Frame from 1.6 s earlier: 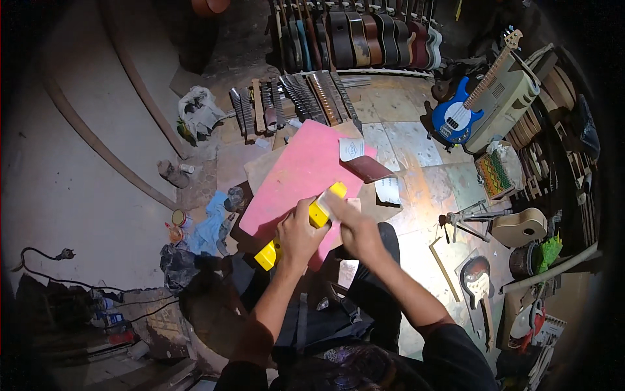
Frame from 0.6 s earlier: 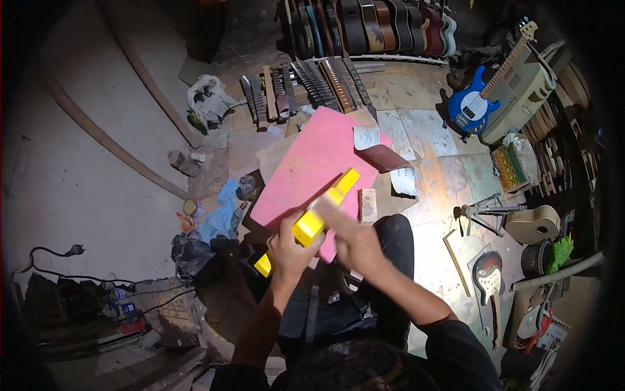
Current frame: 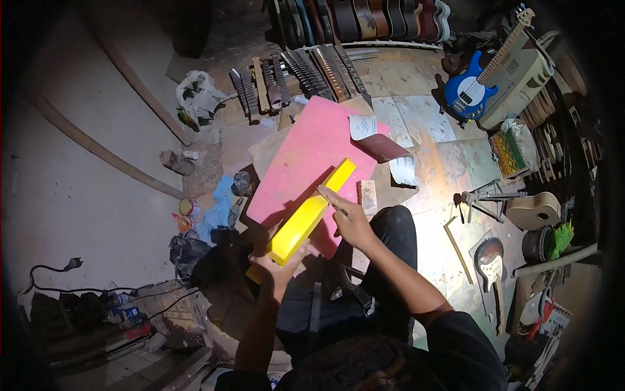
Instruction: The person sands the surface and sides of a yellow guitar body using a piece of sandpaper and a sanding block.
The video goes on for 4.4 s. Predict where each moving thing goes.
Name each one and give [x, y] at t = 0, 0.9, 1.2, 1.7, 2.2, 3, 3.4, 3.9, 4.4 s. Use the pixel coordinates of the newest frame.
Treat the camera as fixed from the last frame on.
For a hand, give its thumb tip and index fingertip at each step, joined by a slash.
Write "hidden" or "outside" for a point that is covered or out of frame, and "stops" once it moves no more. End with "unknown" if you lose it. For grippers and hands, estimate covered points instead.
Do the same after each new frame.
yellow guitar body: [305, 217] [291, 213] [289, 216] [290, 212] [293, 215] [292, 217] [296, 218] stops
small folded piece of sandpaper: [321, 193] [292, 214] [291, 221] [305, 199] [308, 197] [308, 198] [311, 199] stops
left hand: [303, 240]/[284, 224] [296, 237]/[268, 228] [296, 240]/[271, 231] [286, 243]/[258, 234] [279, 232]/[268, 220] [285, 236]/[279, 227] [288, 232]/[275, 226] [288, 236]/[277, 227] [286, 238]/[277, 221]
right hand: [340, 212]/[322, 189] [312, 242]/[288, 221] [313, 244]/[289, 225] [320, 218]/[303, 194] [322, 220]/[309, 189] [321, 221]/[310, 190] [322, 222]/[312, 194] [324, 225]/[315, 196] [320, 227]/[313, 200]

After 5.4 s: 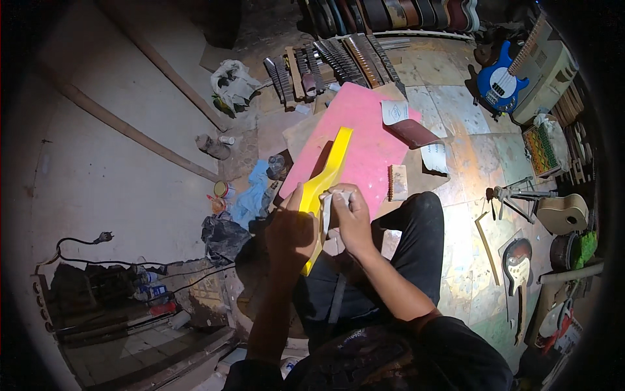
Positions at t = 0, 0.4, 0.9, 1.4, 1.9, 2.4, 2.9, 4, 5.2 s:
yellow guitar body: [316, 191] [317, 187] [325, 183] [325, 178] [324, 178] [324, 179] [323, 178] [321, 188] [321, 191]
small folded piece of sandpaper: [329, 206] [331, 205] [332, 197] [327, 196] [325, 197] [324, 199] [323, 198] [331, 180] [386, 206]
left hand: [309, 217]/[303, 221] [316, 212]/[309, 194] [321, 209]/[316, 184] [325, 209]/[318, 198] [322, 209]/[315, 206] [321, 211]/[315, 211] [320, 211]/[315, 210] [322, 211]/[315, 208] [305, 196]/[298, 183]
right hand: [332, 194]/[327, 193] [329, 196]/[328, 188] [325, 193]/[332, 195] [320, 190]/[327, 193] [319, 191]/[327, 193] [320, 190]/[328, 195] [318, 190]/[326, 194] [320, 186]/[328, 189] [380, 206]/[378, 201]

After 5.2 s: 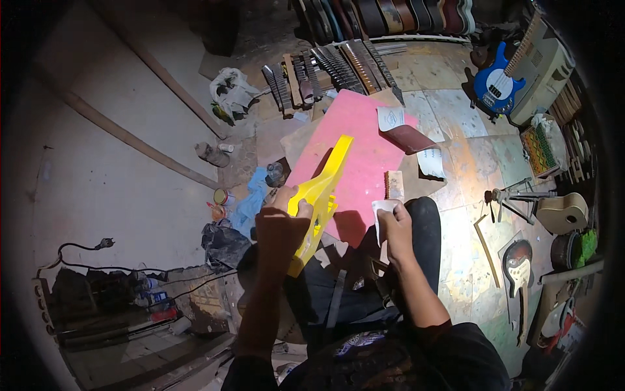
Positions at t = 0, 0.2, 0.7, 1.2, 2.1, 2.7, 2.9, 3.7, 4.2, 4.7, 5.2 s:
yellow guitar body: [317, 198] [319, 201] [313, 202] [306, 203] [304, 203] [303, 204] [305, 203] [314, 202] [316, 197] [318, 194] [311, 197]
small folded piece of sandpaper: [383, 212] [386, 215] [381, 215] [378, 224] [363, 229] [361, 236] [360, 236] [364, 217] [347, 211] [342, 208] [350, 212]
left hand: [302, 203]/[295, 190] [304, 210]/[297, 196] [294, 209]/[292, 193] [281, 203]/[280, 184] [274, 201]/[273, 184] [272, 205]/[269, 191] [275, 208]/[271, 190] [293, 205]/[293, 189] [309, 209]/[310, 200] [309, 209]/[308, 200] [286, 196]/[282, 183]
right hand: [377, 212]/[375, 207] [385, 214]/[383, 206] [379, 218]/[382, 214] [377, 221]/[374, 217] [368, 224]/[354, 216] [366, 231]/[351, 222] [365, 232]/[351, 223] [370, 219]/[367, 211] [352, 216]/[350, 208] [349, 210]/[345, 205] [346, 203]/[351, 197]

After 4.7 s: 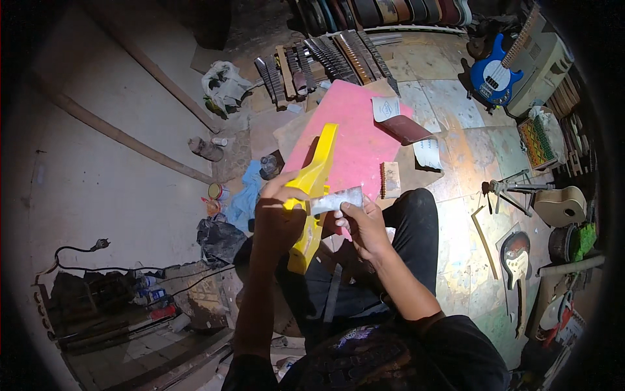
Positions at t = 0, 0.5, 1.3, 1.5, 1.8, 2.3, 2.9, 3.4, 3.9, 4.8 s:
yellow guitar body: [311, 188] [304, 191] [301, 176] [295, 194] [300, 177] [302, 180] [301, 194] [300, 194] [303, 189] [304, 190]
small folded piece of sandpaper: [336, 201] [345, 206] [287, 187] [294, 179] [286, 190] [289, 193] [304, 179] [304, 179] [310, 164] [312, 182]
left hand: [301, 204]/[301, 195] [279, 191]/[274, 178] [283, 196]/[280, 198] [280, 197]/[279, 197] [284, 198]/[278, 194] [287, 202]/[284, 195] [289, 204]/[287, 193] [293, 201]/[291, 201] [297, 198]/[295, 203] [299, 204]/[298, 208]
right hand: [343, 204]/[340, 198] [341, 196]/[346, 190] [295, 203]/[288, 190] [299, 199]/[290, 185] [302, 200]/[289, 188] [308, 200]/[298, 188] [312, 197]/[301, 184] [312, 198]/[301, 181] [321, 184]/[310, 168] [315, 198]/[307, 185]

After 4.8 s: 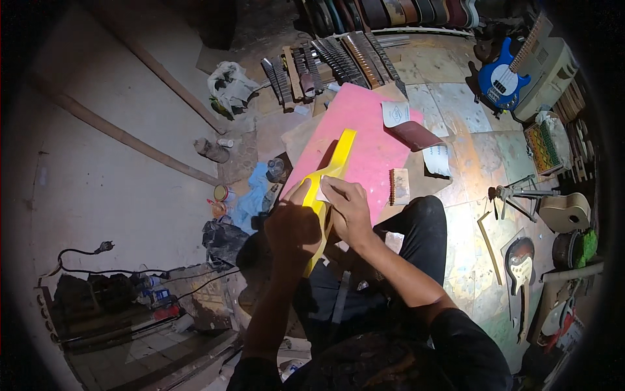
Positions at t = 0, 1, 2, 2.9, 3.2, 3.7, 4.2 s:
small folded piece of sandpaper: [322, 191] [352, 196] [364, 215] [322, 184] [315, 184] stops
left hand: [309, 214]/[307, 219] [301, 183]/[288, 172] [300, 176]/[284, 163] [294, 184]/[296, 171] [287, 201]/[294, 185] [294, 208]/[295, 188] [292, 194]/[296, 185]
right hand: [325, 207]/[317, 194] [359, 209]/[348, 191] [366, 222]/[357, 208] [335, 201]/[326, 183] [319, 202]/[311, 189] stops

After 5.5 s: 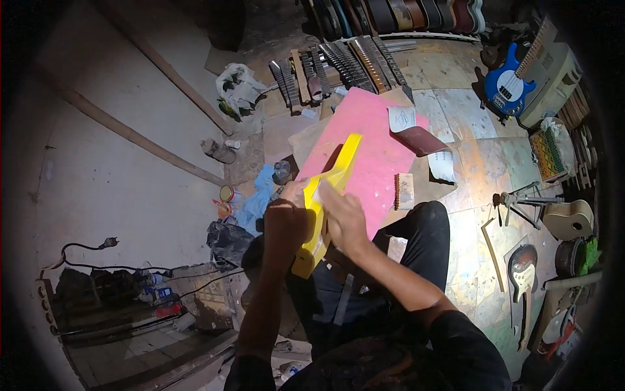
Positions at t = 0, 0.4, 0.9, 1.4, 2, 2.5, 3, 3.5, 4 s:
yellow guitar body: [313, 205] [313, 204] [321, 201] [321, 202] [318, 203] [318, 204] [312, 202] [334, 206] [333, 203]
small folded piece of sandpaper: [320, 192] [323, 186] [374, 227] [373, 230] [375, 232] [377, 228] [325, 200] [325, 229] [334, 214]
left hand: [301, 197]/[306, 188] [302, 203]/[305, 191] [304, 196]/[296, 187] [298, 202]/[295, 191] [292, 208]/[292, 194] [299, 209]/[292, 194] [314, 225]/[287, 207] [336, 235]/[304, 214] [337, 235]/[306, 214]
right hand: [325, 213]/[317, 198] [334, 204]/[324, 186] [369, 230]/[367, 213] [369, 234]/[366, 218] [369, 235]/[369, 218] [370, 234]/[371, 216] [350, 212]/[331, 200] [347, 231]/[328, 216] [353, 223]/[333, 211]

